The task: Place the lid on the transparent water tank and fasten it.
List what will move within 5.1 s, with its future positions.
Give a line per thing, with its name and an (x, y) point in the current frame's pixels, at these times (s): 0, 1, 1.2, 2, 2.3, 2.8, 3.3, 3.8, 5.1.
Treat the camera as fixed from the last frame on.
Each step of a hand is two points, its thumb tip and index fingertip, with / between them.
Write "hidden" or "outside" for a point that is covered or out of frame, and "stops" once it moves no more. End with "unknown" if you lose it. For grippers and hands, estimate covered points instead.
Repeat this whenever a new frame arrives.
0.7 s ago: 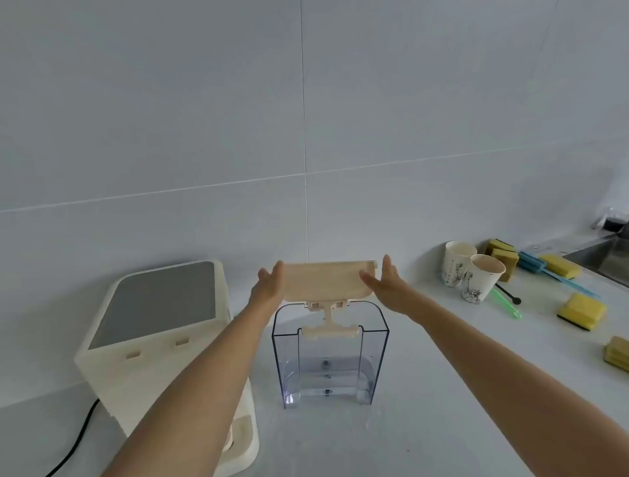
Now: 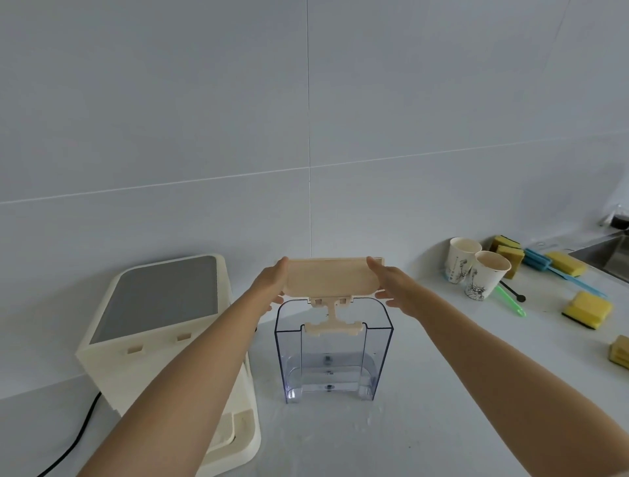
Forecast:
cream tank lid: (331, 277) (333, 312) (333, 314) (333, 312) (329, 313) (329, 321) (322, 327) (326, 325) (328, 318)
transparent water tank: (332, 355) (332, 355) (332, 355) (332, 360) (331, 361) (334, 373) (321, 393) (323, 393) (331, 369)
left hand: (286, 259)/(289, 279) (279, 310)/(285, 320) (277, 317)/(285, 322) (306, 309)/(284, 328) (303, 311)/(280, 325) (302, 302)/(303, 314) (315, 308)/(328, 296) (333, 331)/(291, 305) (305, 351)/(287, 311)
right hand: (367, 257)/(369, 273) (384, 315)/(376, 304) (383, 318)/(375, 308) (362, 296)/(365, 299) (363, 302)/(367, 312) (350, 330)/(367, 338) (318, 350)/(336, 355) (324, 293)/(327, 275) (344, 330)/(345, 294)

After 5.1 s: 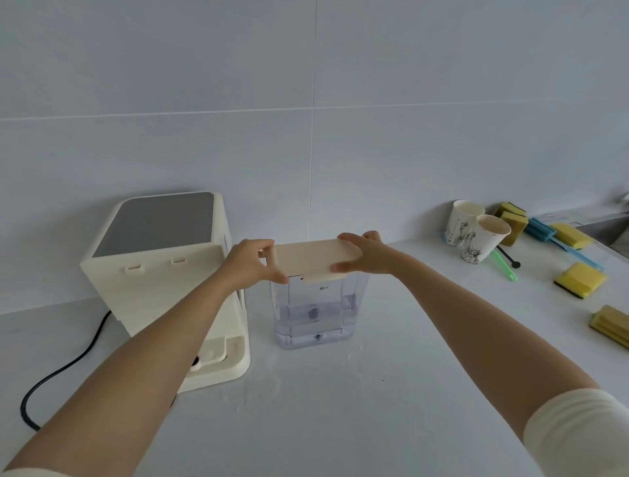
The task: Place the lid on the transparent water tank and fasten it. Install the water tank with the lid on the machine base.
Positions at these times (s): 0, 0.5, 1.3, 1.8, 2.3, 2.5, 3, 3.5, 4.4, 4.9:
cream tank lid: (316, 258) (316, 256) (320, 256) (297, 242) (216, 224) (178, 226) (147, 235) (156, 252) (162, 269) (159, 269)
transparent water tank: (317, 307) (316, 303) (316, 305) (300, 298) (224, 295) (190, 298) (159, 304) (165, 317) (170, 329) (169, 332)
left hand: (291, 284)/(278, 249) (289, 282)/(265, 231) (300, 297)/(284, 265) (277, 296)/(256, 273) (191, 296)/(182, 259) (153, 301)/(141, 258) (116, 308)/(114, 270) (123, 321)/(119, 284) (130, 332)/(124, 295) (134, 328)/(119, 294)
right hand: (330, 268)/(336, 238) (341, 289)/(347, 232) (335, 305)/(353, 263) (327, 291)/(331, 248) (258, 280)/(260, 231) (224, 284)/(225, 235) (184, 293)/(196, 246) (182, 309)/(201, 260) (188, 323)/(207, 269) (187, 324)/(209, 268)

